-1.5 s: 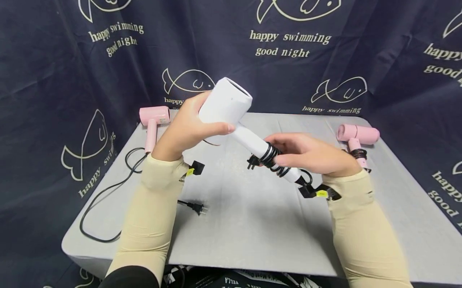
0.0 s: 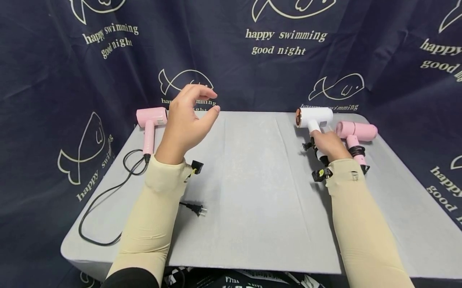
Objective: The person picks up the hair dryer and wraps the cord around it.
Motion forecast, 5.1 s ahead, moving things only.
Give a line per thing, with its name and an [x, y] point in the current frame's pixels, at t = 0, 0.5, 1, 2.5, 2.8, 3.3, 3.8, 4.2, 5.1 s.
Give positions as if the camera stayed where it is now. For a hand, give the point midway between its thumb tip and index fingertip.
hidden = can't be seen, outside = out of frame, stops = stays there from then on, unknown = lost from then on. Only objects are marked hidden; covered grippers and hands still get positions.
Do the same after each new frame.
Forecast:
white hair dryer: [313, 122] [316, 127] [319, 131] [322, 135] stops
pink hair dryer with black cord: [150, 123] [150, 123] [150, 123] [150, 123] [147, 123] [147, 124] [148, 112] [161, 72] [279, 98]
left hand: [219, 102] [219, 103] [221, 104] [172, 114] [158, 130] [154, 143] [156, 130] [175, 102] [267, 131]

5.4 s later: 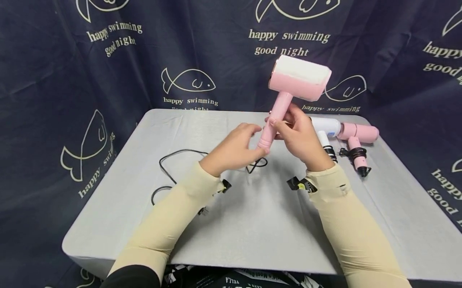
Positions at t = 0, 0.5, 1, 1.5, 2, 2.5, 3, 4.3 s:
pink hair dryer with black cord: [287, 94] [257, 109] [239, 123] [206, 102] [190, 87] [185, 82] [188, 83] [215, 125]
left hand: [268, 134] [240, 103] [237, 107] [198, 85] [180, 74] [170, 70] [175, 72] [211, 104]
right hand: [278, 113] [267, 123] [260, 134] [286, 117] [291, 116] [310, 101] [307, 95] [296, 133]

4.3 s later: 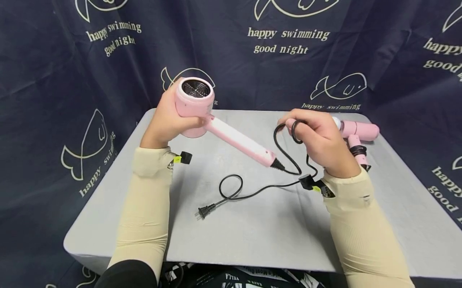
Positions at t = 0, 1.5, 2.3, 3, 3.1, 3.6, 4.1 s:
pink hair dryer with black cord: [210, 122] [201, 103] [212, 125] [202, 106] [198, 101] [189, 93] [204, 105]
left hand: [208, 102] [193, 86] [211, 105] [193, 88] [190, 84] [178, 77] [195, 87]
right hand: [291, 129] [282, 124] [302, 107] [276, 124] [270, 128] [263, 137] [279, 117]

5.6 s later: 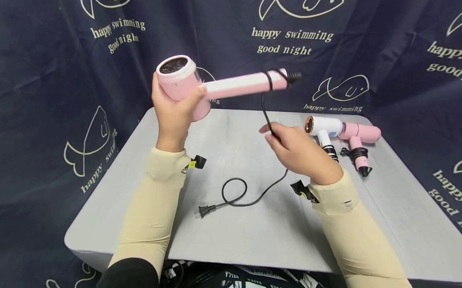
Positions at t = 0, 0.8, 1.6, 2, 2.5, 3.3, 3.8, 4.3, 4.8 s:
pink hair dryer with black cord: [205, 90] [211, 104] [213, 112] [195, 89] [194, 92] [191, 99] [200, 117] [212, 136] [199, 107]
left hand: [194, 75] [204, 86] [206, 93] [184, 73] [184, 78] [182, 85] [197, 101] [216, 119] [195, 92]
right hand: [268, 133] [280, 127] [281, 133] [261, 141] [268, 143] [285, 139] [314, 98] [316, 93] [286, 115]

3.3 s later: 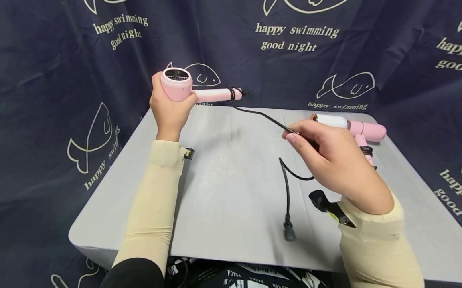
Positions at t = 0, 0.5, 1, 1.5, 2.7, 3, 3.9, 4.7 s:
pink hair dryer with black cord: [195, 96] [203, 114] [215, 134] [202, 104] [189, 79] [199, 87] [221, 106] [208, 93]
left hand: [185, 82] [200, 98] [219, 117] [199, 89] [178, 73] [191, 76] [216, 88] [200, 78]
right hand: [291, 137] [321, 96] [323, 91] [291, 112] [289, 119] [294, 116] [295, 45] [259, 120]

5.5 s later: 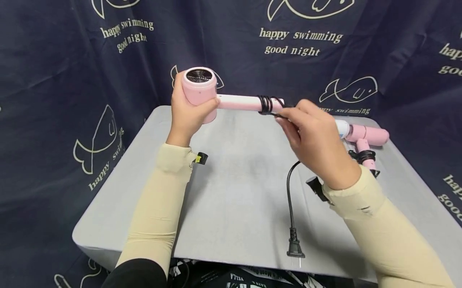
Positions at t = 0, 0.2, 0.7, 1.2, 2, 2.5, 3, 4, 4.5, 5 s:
pink hair dryer with black cord: [218, 101] [220, 103] [221, 110] [219, 105] [210, 97] [223, 108] [230, 114] [223, 105] [223, 101] [228, 107]
left hand: [210, 85] [215, 87] [217, 91] [212, 88] [201, 83] [217, 90] [226, 94] [217, 88] [215, 82] [221, 87]
right hand: [283, 117] [290, 99] [285, 90] [270, 109] [263, 162] [278, 117] [291, 82] unknown

